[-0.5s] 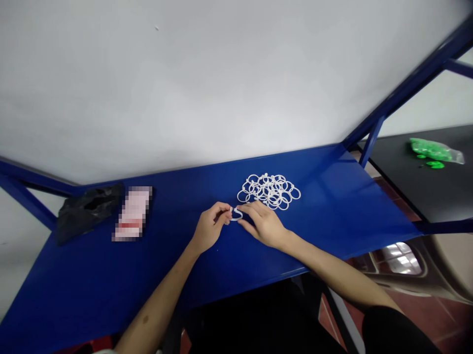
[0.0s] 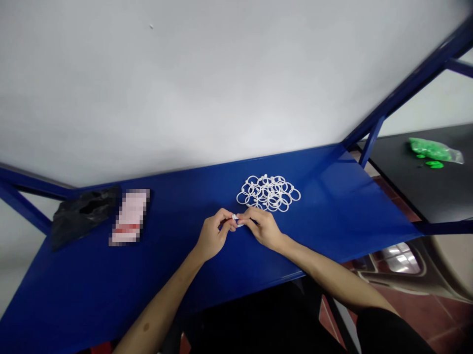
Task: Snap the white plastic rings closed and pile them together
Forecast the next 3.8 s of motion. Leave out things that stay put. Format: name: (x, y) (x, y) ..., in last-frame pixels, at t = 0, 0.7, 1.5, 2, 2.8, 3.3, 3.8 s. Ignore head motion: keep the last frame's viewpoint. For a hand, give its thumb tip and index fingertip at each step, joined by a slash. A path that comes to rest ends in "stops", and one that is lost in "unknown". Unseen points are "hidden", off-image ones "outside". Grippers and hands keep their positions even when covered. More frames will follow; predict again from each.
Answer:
white plastic snap ring: (236, 220) (271, 209) stops
left hand: (232, 219)/(233, 221) (213, 204)/(210, 196) stops
right hand: (241, 221)/(238, 224) (273, 206)/(265, 201) (273, 208)/(267, 204) (230, 233)/(228, 230) stops

